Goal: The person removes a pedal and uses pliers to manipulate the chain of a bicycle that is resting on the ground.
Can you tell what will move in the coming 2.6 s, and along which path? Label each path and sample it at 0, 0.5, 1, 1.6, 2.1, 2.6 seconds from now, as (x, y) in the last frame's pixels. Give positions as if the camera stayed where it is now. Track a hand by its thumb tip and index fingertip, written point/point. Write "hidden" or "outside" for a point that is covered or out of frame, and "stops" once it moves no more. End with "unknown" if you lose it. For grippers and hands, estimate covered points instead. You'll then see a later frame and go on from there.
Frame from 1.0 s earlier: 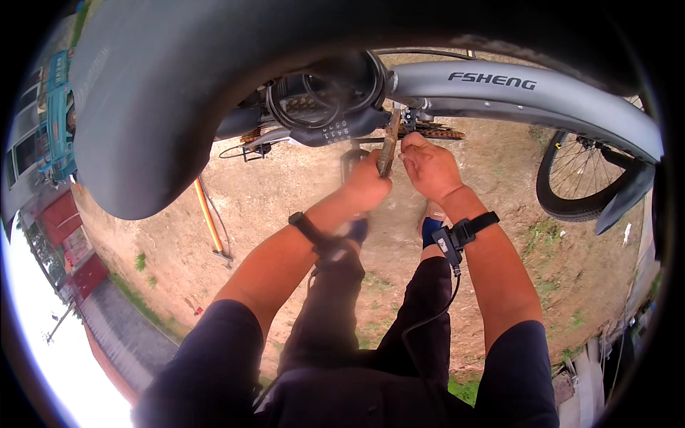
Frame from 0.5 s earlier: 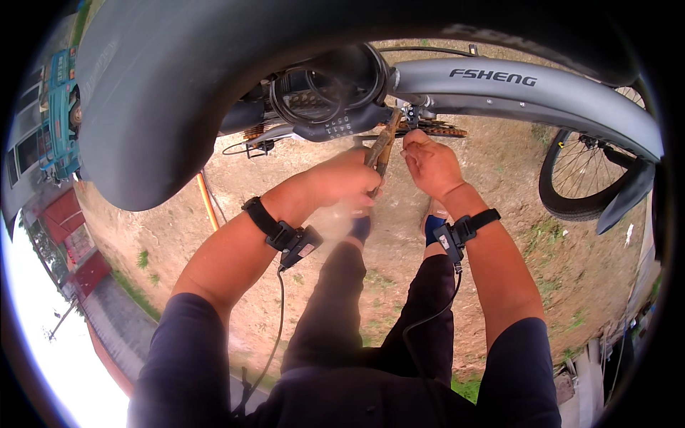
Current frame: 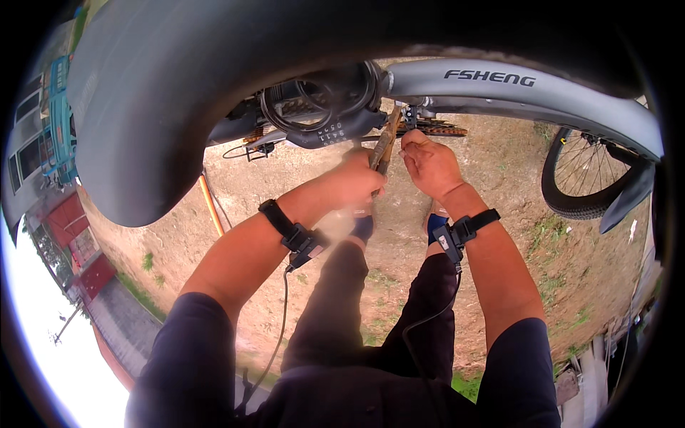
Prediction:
left hand: (380, 178)/(381, 173) (377, 187)/(381, 179) (371, 168)/(380, 171) (385, 174)/(392, 159) (380, 187)/(387, 170) (367, 176)/(379, 168)

